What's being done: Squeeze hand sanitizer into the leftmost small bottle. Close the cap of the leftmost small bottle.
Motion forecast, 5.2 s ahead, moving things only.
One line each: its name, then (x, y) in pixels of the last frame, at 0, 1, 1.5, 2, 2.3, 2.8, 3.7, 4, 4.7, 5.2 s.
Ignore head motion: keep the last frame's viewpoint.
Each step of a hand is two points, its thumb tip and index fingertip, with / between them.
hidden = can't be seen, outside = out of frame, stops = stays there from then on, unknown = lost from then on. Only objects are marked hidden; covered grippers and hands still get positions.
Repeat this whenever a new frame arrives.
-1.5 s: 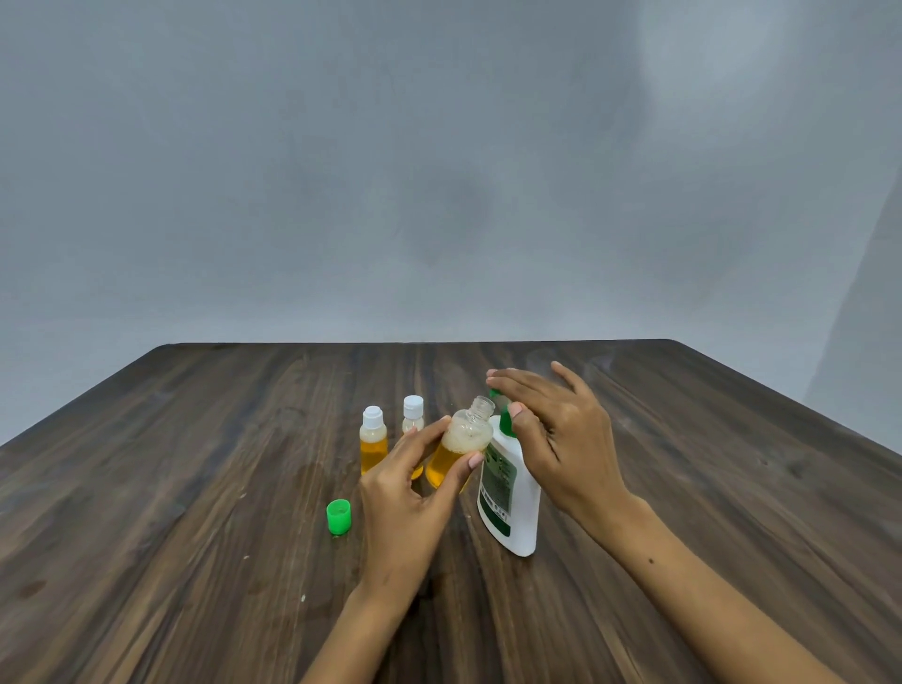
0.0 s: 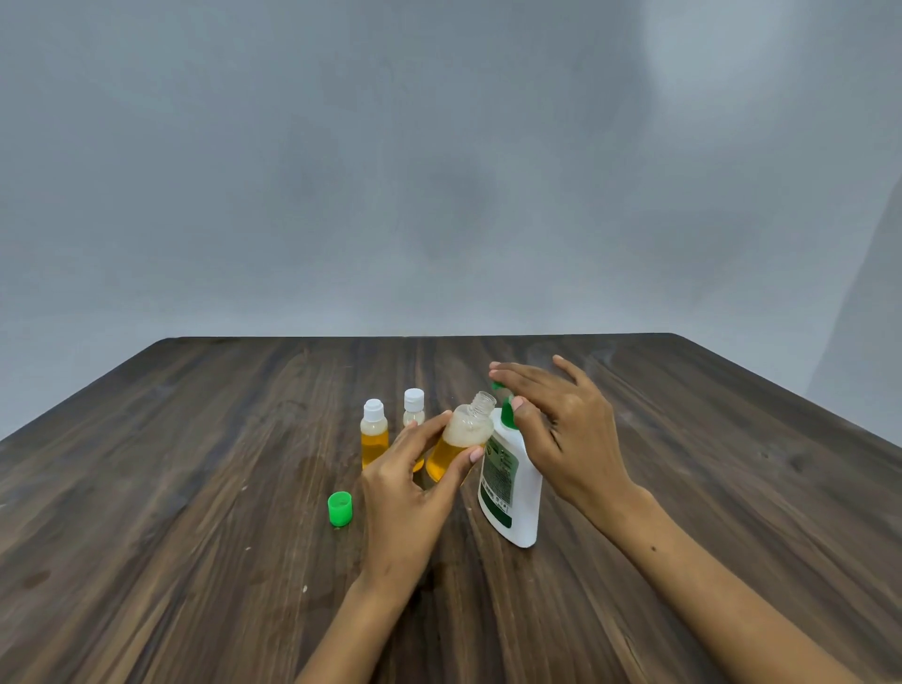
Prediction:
small clear round-shouldered bottle of amber liquid: (459, 439) (461, 440) (460, 440) (462, 439) (462, 439) (462, 441) (267, 553) (291, 569) (341, 568) (341, 566)
green screw cap: (340, 509) (340, 509) (340, 509) (340, 509) (340, 509) (340, 509) (340, 509) (340, 509) (389, 479) (343, 492)
left hand: (478, 452)/(457, 414) (481, 453)/(459, 411) (479, 454)/(457, 412) (480, 454)/(457, 413) (481, 452)/(459, 412) (482, 456)/(461, 415) (288, 555)/(260, 513) (310, 575)/(280, 529) (361, 577)/(325, 530) (357, 576)/(327, 539)
right hand: (523, 392)/(490, 373) (521, 396)/(491, 378) (522, 389)/(489, 370) (521, 397)/(490, 379) (520, 400)/(490, 379) (521, 393)/(489, 368) (375, 522)/(348, 495) (344, 509)/(313, 478) (386, 496)/(382, 456) (329, 524)/(345, 485)

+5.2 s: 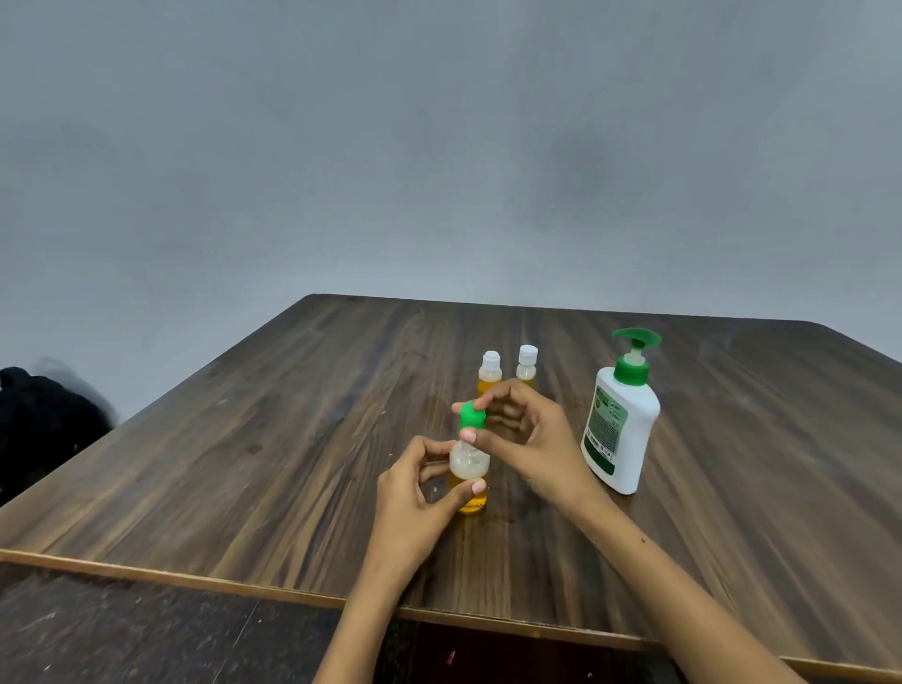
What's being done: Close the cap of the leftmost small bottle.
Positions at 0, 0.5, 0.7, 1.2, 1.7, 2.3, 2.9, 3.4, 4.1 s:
small clear round-shouldered bottle of amber liquid: (469, 472) (469, 475) (469, 475) (470, 475) (472, 474) (471, 475) (470, 474) (471, 473) (456, 401)
green screw cap: (474, 416) (471, 431) (470, 430) (470, 436) (473, 435) (471, 434) (472, 437) (471, 438) (457, 369)
left hand: (483, 482)/(459, 451) (482, 484)/(458, 452) (483, 483)/(459, 452) (483, 484)/(460, 453) (485, 486)/(461, 455) (483, 485)/(461, 457) (486, 485)/(470, 444) (486, 483)/(473, 442) (468, 412)/(454, 385)
right hand: (466, 435)/(478, 409) (467, 446)/(477, 425) (464, 441)/(467, 413) (474, 444)/(452, 409) (472, 440)/(466, 418) (468, 443)/(449, 405) (469, 440)/(451, 417) (469, 438)/(451, 420) (534, 422)/(524, 396)

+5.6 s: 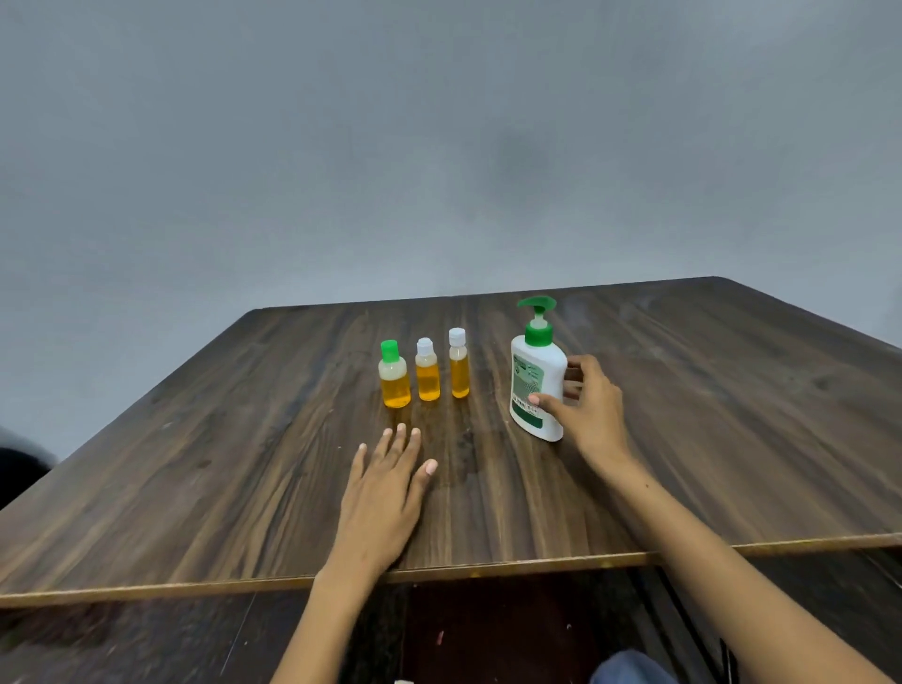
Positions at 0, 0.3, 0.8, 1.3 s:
white sanitizer bottle with green pump: (537, 385) (524, 365) (510, 354) (508, 354)
right hand: (528, 398)/(556, 367) (530, 380)/(540, 351) (515, 364)/(520, 337) (516, 362)/(520, 335)

